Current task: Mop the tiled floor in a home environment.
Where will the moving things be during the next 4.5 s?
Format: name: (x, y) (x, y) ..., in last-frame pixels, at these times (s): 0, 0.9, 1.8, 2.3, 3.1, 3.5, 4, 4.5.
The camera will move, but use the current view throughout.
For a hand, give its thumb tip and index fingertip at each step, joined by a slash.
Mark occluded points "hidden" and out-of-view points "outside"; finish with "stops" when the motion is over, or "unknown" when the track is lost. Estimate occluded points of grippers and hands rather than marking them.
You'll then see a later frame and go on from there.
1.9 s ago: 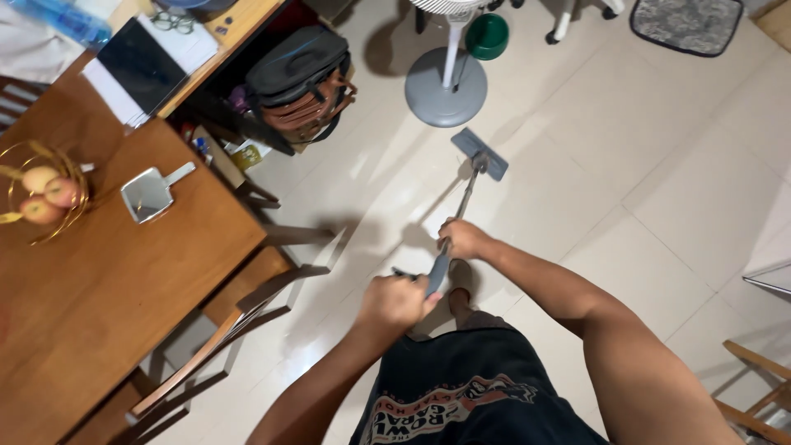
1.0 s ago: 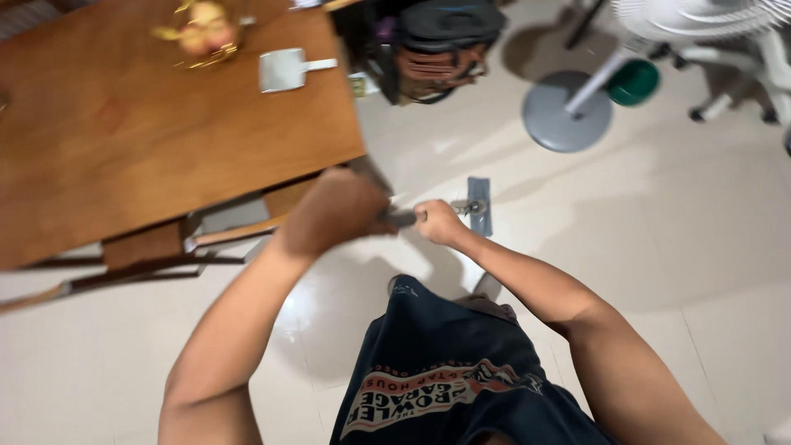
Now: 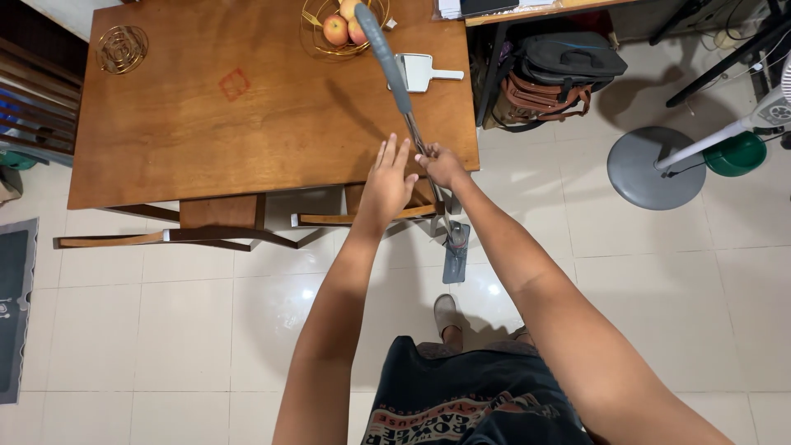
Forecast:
grey flat mop: (423, 153) (384, 172) stops
white pedestal fan: (735, 127) (735, 127) outside (787, 91) (614, 95) (545, 107) (531, 118) (522, 177)
left hand: (413, 176)/(406, 138) (708, 159)/(708, 130) outside outside (677, 67)/(654, 24) (586, 85)/(560, 46) (644, 88)/(653, 17) outside
right hand: (416, 156)/(422, 150) (771, 186)/(764, 190) outside outside outside (720, 75)/(737, 21) (713, 90)/(730, 39) outside

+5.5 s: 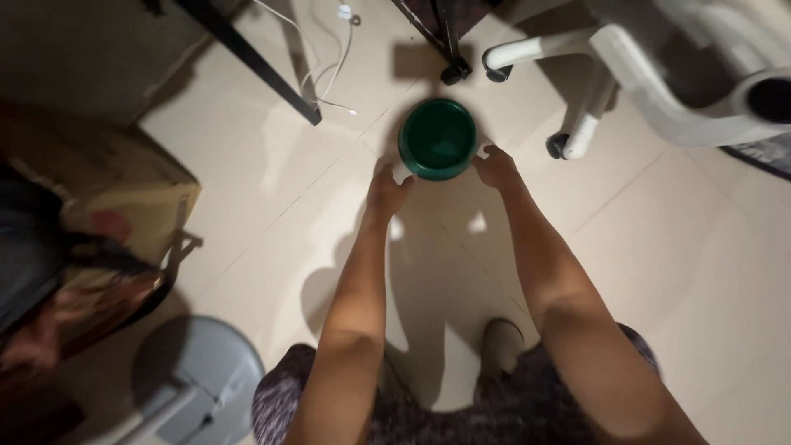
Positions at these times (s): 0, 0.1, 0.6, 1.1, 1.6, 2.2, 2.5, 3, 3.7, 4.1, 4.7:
green plastic bowl: (438, 138) (441, 138) (445, 139) (456, 170) (607, 318) outside outside outside outside outside outside
left hand: (414, 179)/(390, 161) (422, 169)/(400, 151) (425, 159)/(410, 153) (426, 187)/(413, 189) (524, 328)/(486, 307) outside outside outside outside outside outside
right hand: (472, 156)/(487, 148) (472, 147)/(486, 135) (475, 142)/(481, 135) (489, 177)/(496, 180) (653, 338)/(659, 341) outside outside outside outside outside outside

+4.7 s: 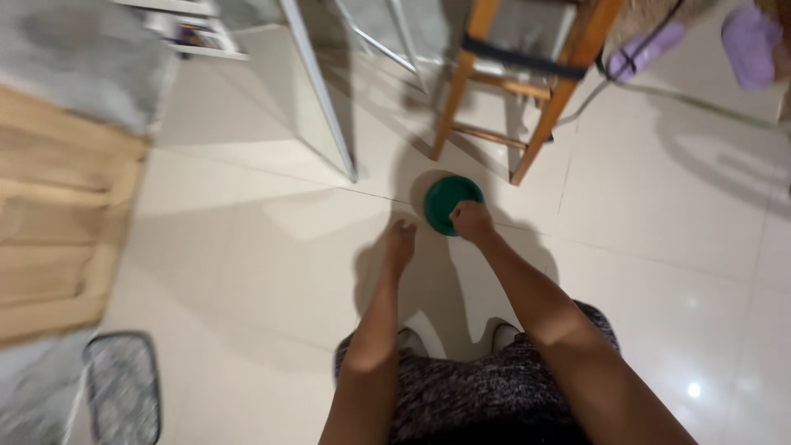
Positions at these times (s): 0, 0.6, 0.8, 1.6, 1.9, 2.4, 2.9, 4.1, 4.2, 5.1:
left hand: (413, 224)/(405, 220) outside outside outside outside unknown
right hand: (453, 212)/(457, 214) outside outside outside outside unknown

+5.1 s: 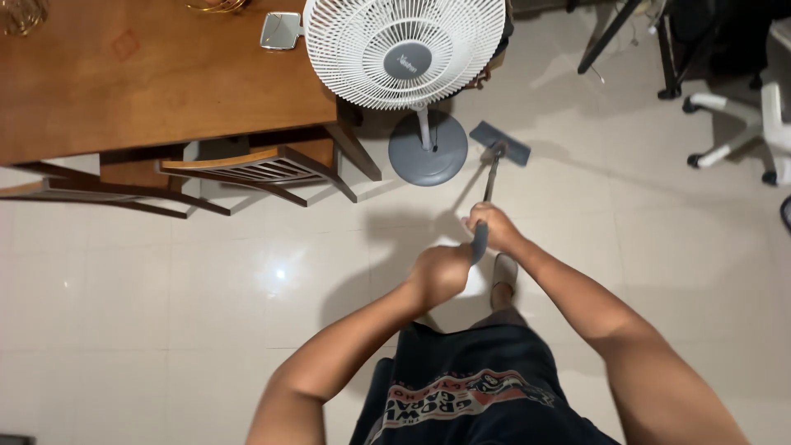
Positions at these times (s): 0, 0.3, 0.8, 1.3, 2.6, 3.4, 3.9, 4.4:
grey flat mop: (488, 195) (514, 158) (523, 129) (531, 121) (577, 11) (568, 65) (527, 125) (584, 104)
left hand: (460, 265)/(465, 261) (497, 213)/(497, 212) (507, 187)/(507, 180) (507, 173)/(509, 169) (579, 45)/(581, 38) (545, 109)/(552, 108) (493, 150)/(516, 136) (569, 135)/(588, 122)
right hand: (463, 224)/(477, 228) (497, 187)/(506, 187) (504, 161)/(515, 160) (509, 149)/(519, 150) (569, 46)/(567, 44) (550, 98)/(558, 94) (495, 158)/(506, 160) (559, 140)/(563, 142)

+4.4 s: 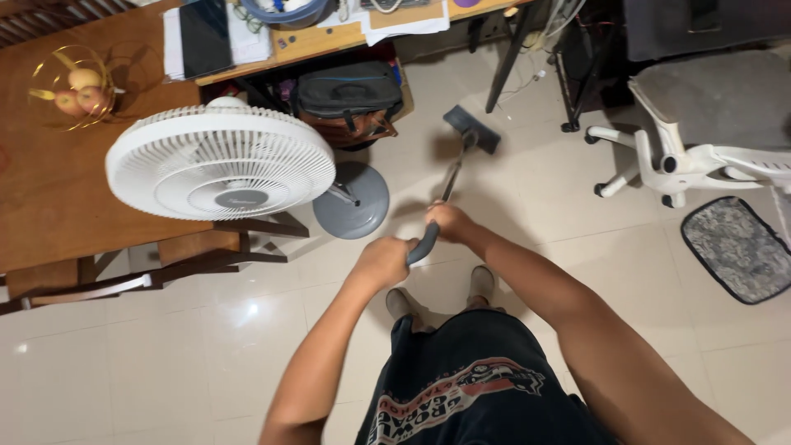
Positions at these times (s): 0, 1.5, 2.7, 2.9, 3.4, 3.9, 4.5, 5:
grey flat mop: (446, 195) (507, 193) (499, 186) (453, 209) (383, 203) (410, 220) (433, 212) (506, 197)
left hand: (401, 263)/(421, 246) (457, 262)/(470, 255) (435, 248)/(455, 236) (391, 275)/(408, 261) (348, 276)/(348, 269) (392, 311)/(385, 296) (395, 293)/(404, 280) (456, 264)/(462, 249)
right hand: (431, 228)/(434, 230) (471, 228)/(485, 233) (468, 220)/(469, 220) (422, 241)/(440, 240) (369, 240)/(375, 236) (399, 266)/(407, 261) (418, 250)/(427, 248) (478, 225)/(485, 222)

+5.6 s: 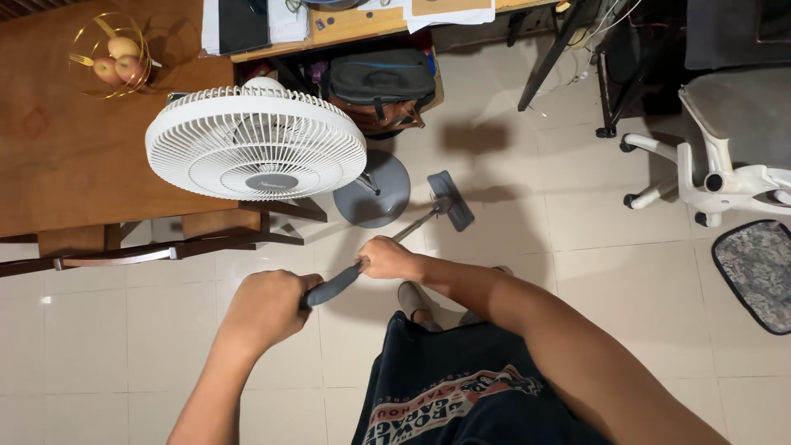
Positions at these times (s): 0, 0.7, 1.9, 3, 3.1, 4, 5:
grey flat mop: (398, 237) (540, 208) (592, 202) (451, 194) (437, 212) (555, 226) (412, 275)
left hand: (301, 307)/(320, 289) (483, 269)/(478, 254) (546, 269)/(532, 254) (409, 265)/(413, 261) (388, 282)/(390, 282) (482, 277)/(495, 267) (338, 354)/(337, 340)
right hand: (364, 268)/(370, 267) (502, 229)/(510, 230) (543, 230)/(547, 227) (428, 221)/(427, 223) (408, 235)/(407, 239) (517, 249)/(517, 249) (382, 295)/(393, 299)

